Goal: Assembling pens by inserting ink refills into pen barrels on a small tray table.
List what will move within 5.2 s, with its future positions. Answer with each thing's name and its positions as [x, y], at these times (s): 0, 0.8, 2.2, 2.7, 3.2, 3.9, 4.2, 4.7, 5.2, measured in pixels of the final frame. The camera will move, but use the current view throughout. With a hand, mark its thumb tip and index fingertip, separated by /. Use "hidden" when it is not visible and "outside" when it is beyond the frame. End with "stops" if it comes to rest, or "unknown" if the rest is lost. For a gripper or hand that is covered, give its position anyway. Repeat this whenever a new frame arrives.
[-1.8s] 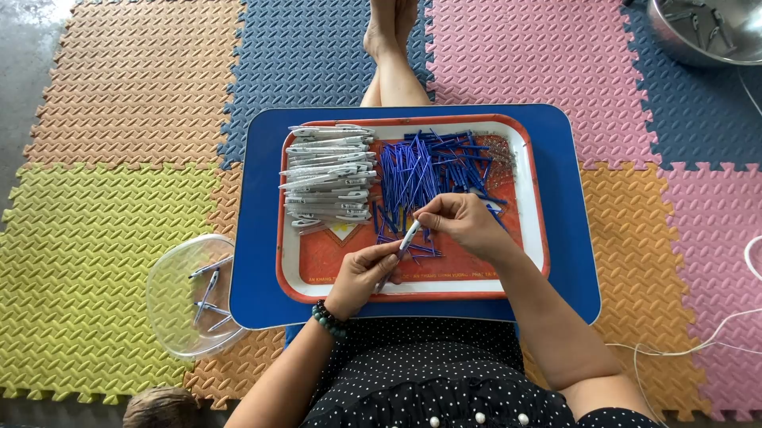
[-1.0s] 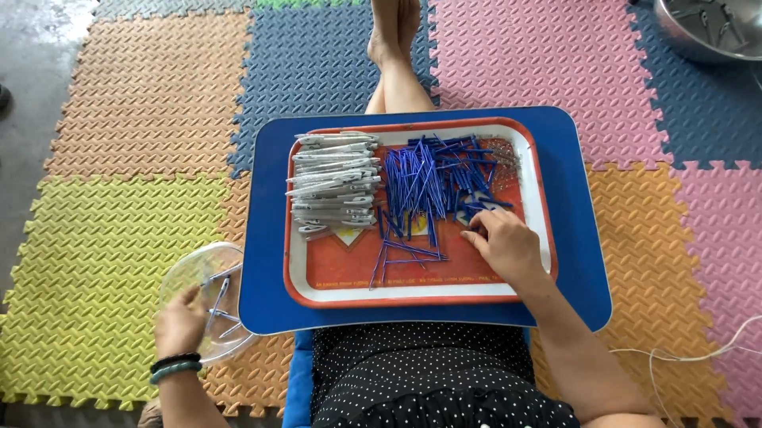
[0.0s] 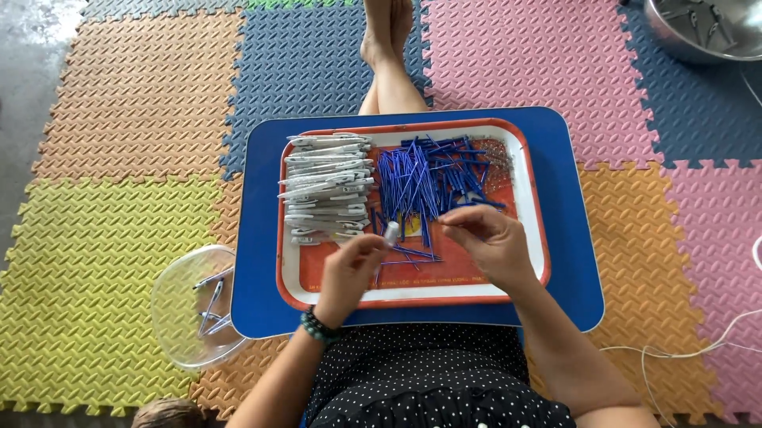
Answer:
white pen barrel: [388, 241] [404, 255] [404, 260] [405, 259] [408, 262] [399, 259] [400, 257] [400, 256] [407, 260]
blue ink refill: hidden hidden [461, 209] [430, 212] [427, 226] hidden hidden hidden hidden
left hand: [382, 250]/[384, 242] [399, 264]/[403, 251] [403, 268]/[408, 246] [404, 271]/[410, 250] [407, 271]/[413, 255] [399, 265]/[405, 250] [400, 265]/[406, 249] [398, 268]/[406, 250] [407, 272]/[412, 254]
right hand: [441, 230]/[441, 223] [452, 227]/[436, 216] [471, 194]/[487, 177] [439, 195]/[448, 181] [441, 206]/[438, 194] [456, 193]/[455, 190] [453, 224]/[458, 219] [469, 226]/[465, 212] [423, 232]/[418, 207]

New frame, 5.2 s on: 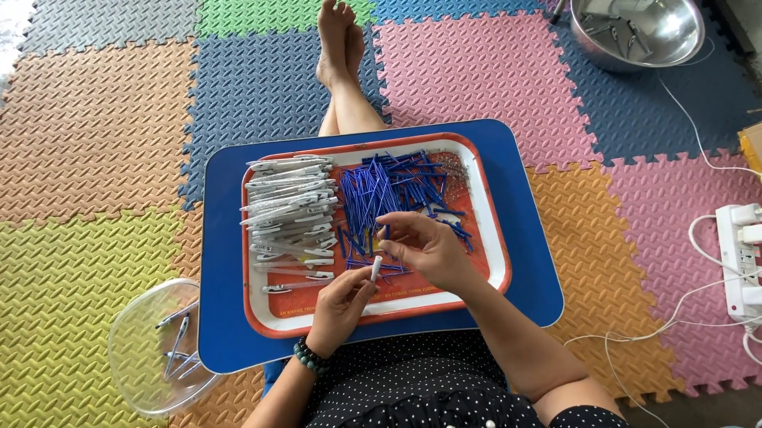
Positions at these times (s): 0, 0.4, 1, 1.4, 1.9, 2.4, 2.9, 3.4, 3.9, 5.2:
white pen barrel: [374, 276] [374, 276] [372, 266] [370, 270] [369, 274] [369, 275] [368, 272] [143, 296] hidden hidden
white pen barrel: [292, 287] [292, 287] [292, 287] [292, 287] [292, 287] [292, 287] [292, 287] [292, 287] [292, 287] [369, 285]
left hand: [374, 288]/[378, 269] [373, 287]/[377, 269] [366, 280]/[369, 262] [365, 279]/[370, 266] [366, 280]/[371, 269] [364, 282]/[369, 271] [365, 280]/[369, 269] [146, 314]/[142, 304] [222, 291]/[230, 283] [378, 288]/[379, 266]
right hand: [385, 246]/[377, 223] [381, 249]/[374, 222] [383, 229]/[379, 212] [382, 230]/[378, 227] [378, 240]/[376, 243] [378, 244]/[374, 247] [377, 236]/[390, 250] [436, 203]/[437, 203] [473, 206]/[476, 205] [368, 275]/[369, 270]

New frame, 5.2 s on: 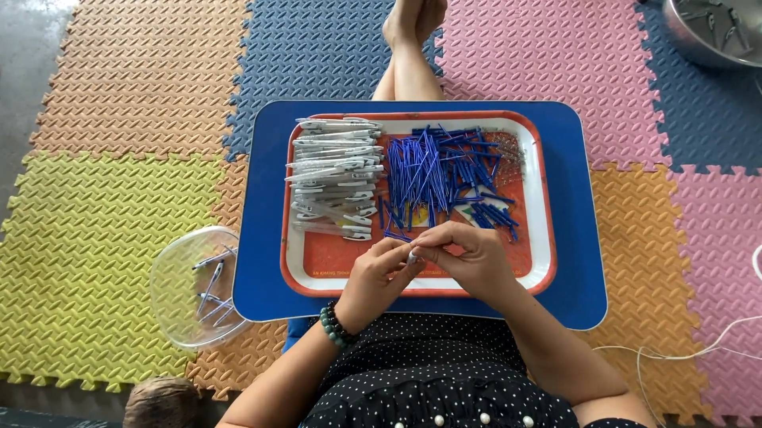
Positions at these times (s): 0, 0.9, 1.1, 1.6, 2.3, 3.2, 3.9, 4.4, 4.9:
white pen barrel: [410, 259] [408, 251] [413, 255] [415, 257] [410, 250] [412, 249] [409, 247] [174, 262] hidden
blue ink refill: hidden [435, 220] [446, 204] [422, 229] hidden hidden hidden hidden hidden
left hand: [419, 264]/[423, 242] [416, 262]/[413, 236] [422, 265]/[421, 243] [419, 266]/[422, 245] [416, 263]/[416, 237] [409, 262]/[416, 244] [405, 260]/[411, 244] [177, 282]/[176, 276] [329, 244]/[333, 232]
right hand: [414, 249]/[416, 244] [442, 224]/[435, 204] [438, 215]/[443, 196] [426, 232]/[419, 222] [440, 222]/[437, 191] [432, 210]/[431, 208] [427, 216]/[421, 217] [527, 182]/[529, 179] [508, 192]/[511, 189]

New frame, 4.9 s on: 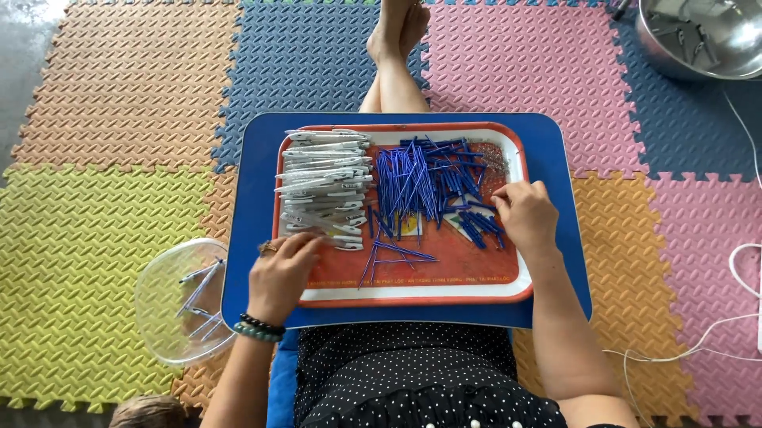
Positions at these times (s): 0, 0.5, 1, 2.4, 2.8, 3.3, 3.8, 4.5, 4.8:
white pen barrel: hidden [343, 261] [399, 253] [390, 253] [379, 248] [380, 242] [389, 247] [396, 253] [397, 253]
blue pen plunger: hidden hidden hidden hidden hidden [412, 220] [417, 224] [421, 233] hidden
left hand: [320, 254]/[324, 242] [338, 258]/[337, 252] [397, 267]/[401, 254] [386, 266]/[388, 253] [379, 264]/[381, 249] [379, 257]/[380, 243] [387, 261]/[389, 249] [391, 266]/[393, 256] [392, 268]/[393, 257]
right hand: [495, 200]/[498, 198] [475, 205]/[472, 197] [422, 232]/[426, 225] [419, 227]/[413, 221] [389, 233]/[391, 226] [415, 226]/[419, 221] [430, 222]/[425, 218] [422, 227]/[426, 234] [416, 231]/[423, 242]

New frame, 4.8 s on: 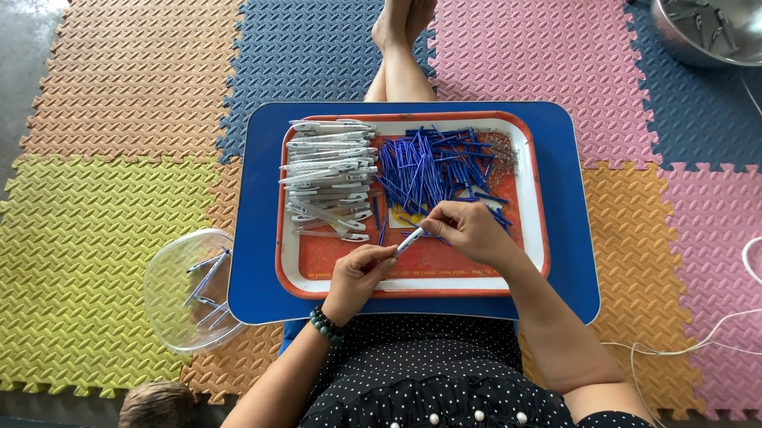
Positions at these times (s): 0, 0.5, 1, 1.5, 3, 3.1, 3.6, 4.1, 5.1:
left hand: [397, 260]/[398, 248] [395, 260]/[397, 249] [397, 262]/[398, 248] [384, 258]/[389, 249] [390, 259]/[394, 252] [393, 261]/[398, 253] [388, 262]/[394, 255] [382, 255]/[387, 248] [385, 262]/[391, 255]
right hand: [421, 223]/[428, 234] [419, 221]/[425, 233] [418, 214]/[434, 237] [425, 209]/[429, 237] [422, 231]/[423, 219] [415, 231]/[417, 220] [409, 234]/[411, 227] [423, 236]/[427, 232] [458, 205]/[454, 200]

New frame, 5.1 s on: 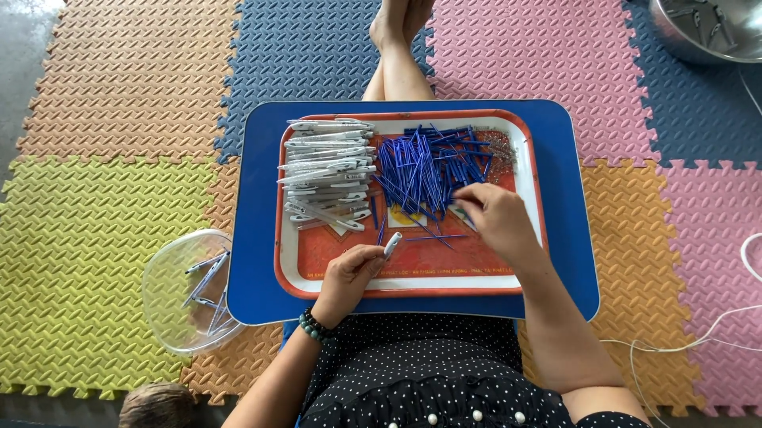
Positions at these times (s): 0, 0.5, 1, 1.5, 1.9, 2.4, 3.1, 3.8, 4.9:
white pen barrel: [389, 248] [390, 246] [392, 245] [396, 248] [397, 249] [396, 248] [394, 249] [169, 260] hidden
blue pen plunger: hidden hidden [465, 224] [426, 226] [426, 222] [418, 218] hidden hidden hidden
left hand: [383, 260]/[389, 253] [385, 258]/[390, 252] [386, 258]/[390, 253] [387, 261]/[394, 254] [386, 262]/[393, 255] [385, 261]/[391, 254] [382, 262]/[388, 255] [172, 284]/[173, 280] [388, 244]/[390, 236]
right hand: [457, 203]/[453, 198] [468, 216]/[471, 215] [469, 228]/[470, 223] [426, 229]/[423, 227] [419, 228]/[422, 208] [424, 210]/[418, 205] [411, 227]/[411, 232] [503, 196]/[508, 198] [433, 222]/[433, 212]

